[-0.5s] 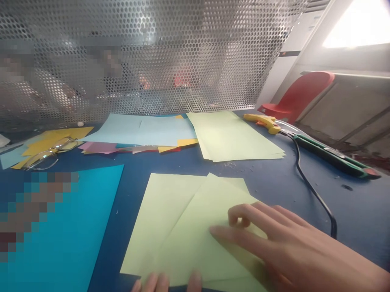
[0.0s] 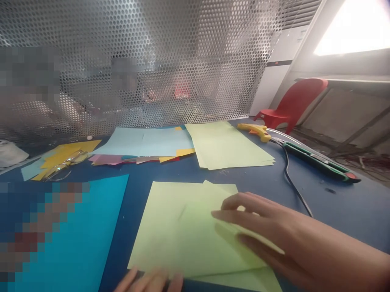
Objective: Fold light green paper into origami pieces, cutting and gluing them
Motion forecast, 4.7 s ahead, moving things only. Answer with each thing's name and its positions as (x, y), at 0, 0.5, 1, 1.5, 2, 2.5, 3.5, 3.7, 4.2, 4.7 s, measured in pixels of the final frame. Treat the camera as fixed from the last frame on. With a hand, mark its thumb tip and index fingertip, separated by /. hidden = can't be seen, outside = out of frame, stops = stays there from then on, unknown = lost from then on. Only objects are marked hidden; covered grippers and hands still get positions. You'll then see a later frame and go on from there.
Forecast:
folded light green paper: (201, 231) (205, 230) (209, 228) (197, 217) (200, 210) (206, 213) (212, 211) (211, 211) (205, 213) (209, 211)
right hand: (240, 237)/(209, 227) (232, 225)/(223, 238) (217, 206)/(208, 193) (222, 261)/(205, 250) (219, 200)/(230, 214) (214, 201)/(215, 210) (225, 210)/(216, 214) (228, 211)/(220, 217) (230, 236)/(214, 232) (237, 227)/(222, 225)

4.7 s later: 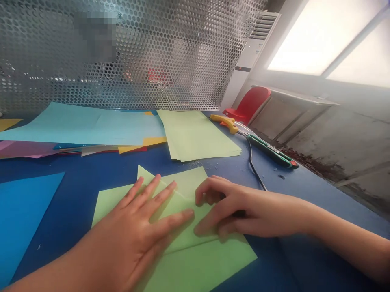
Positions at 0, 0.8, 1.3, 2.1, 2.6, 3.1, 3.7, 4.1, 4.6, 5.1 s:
folded light green paper: (180, 216) (180, 215) (173, 220) (166, 219) (166, 218) (166, 218) (168, 219) (170, 219) (170, 221) (164, 223)
left hand: (167, 242)/(196, 215) (139, 238)/(202, 223) (160, 237)/(189, 218) (163, 251)/(185, 215) (159, 245)/(188, 225) (162, 245)/(189, 217) (159, 251)/(191, 223) (161, 255)/(185, 205) (163, 248)/(181, 206) (161, 253)/(179, 201)
right hand: (213, 232)/(195, 233) (215, 239)/(202, 241) (219, 225)/(198, 244) (203, 240)/(175, 248) (201, 239)/(165, 216) (202, 242)/(161, 253) (206, 226)/(191, 244) (222, 216)/(204, 241) (240, 207)/(245, 241) (190, 239)/(161, 249)

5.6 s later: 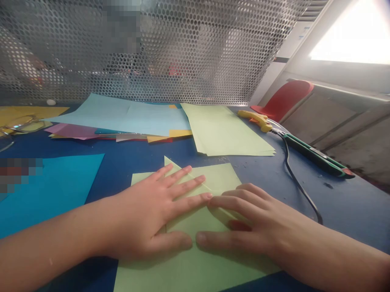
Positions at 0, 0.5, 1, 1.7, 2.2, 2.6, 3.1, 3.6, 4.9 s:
folded light green paper: (200, 214) (205, 216) (217, 215) (205, 227) (214, 243) (206, 235) (208, 239) (211, 239) (211, 243)
green and black utility knife: (319, 157) (319, 157) (319, 157) (327, 153) (333, 151) (377, 208) (325, 255) (324, 263) (327, 291)
left hand: (199, 245)/(212, 196) (201, 252)/(217, 197) (221, 267)/(230, 210) (203, 256)/(212, 239) outside/(237, 231) (212, 269)/(250, 222) (208, 269)/(260, 273) (219, 266)/(255, 265) (229, 291)/(259, 260)
right hand: (233, 232)/(193, 239) (238, 241)/(205, 244) (354, 257)/(294, 249) unknown

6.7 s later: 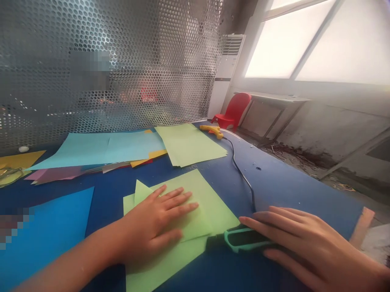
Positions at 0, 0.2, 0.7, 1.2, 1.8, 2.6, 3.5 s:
green and black utility knife: (251, 238) (254, 212) (239, 205) (237, 222) (234, 228) (236, 209) (219, 225)
left hand: (187, 233)/(199, 204) (190, 230)/(193, 196) (185, 227)/(193, 225) (184, 217)/(194, 214) (182, 231)/(197, 215) (174, 233)/(176, 220) (174, 211)/(190, 189)
right hand: (269, 238)/(241, 217) (265, 216)/(242, 198) (246, 206)/(226, 192) (246, 224)/(225, 207) (248, 232)/(224, 214) (247, 214)/(228, 194) (227, 227)/(208, 211)

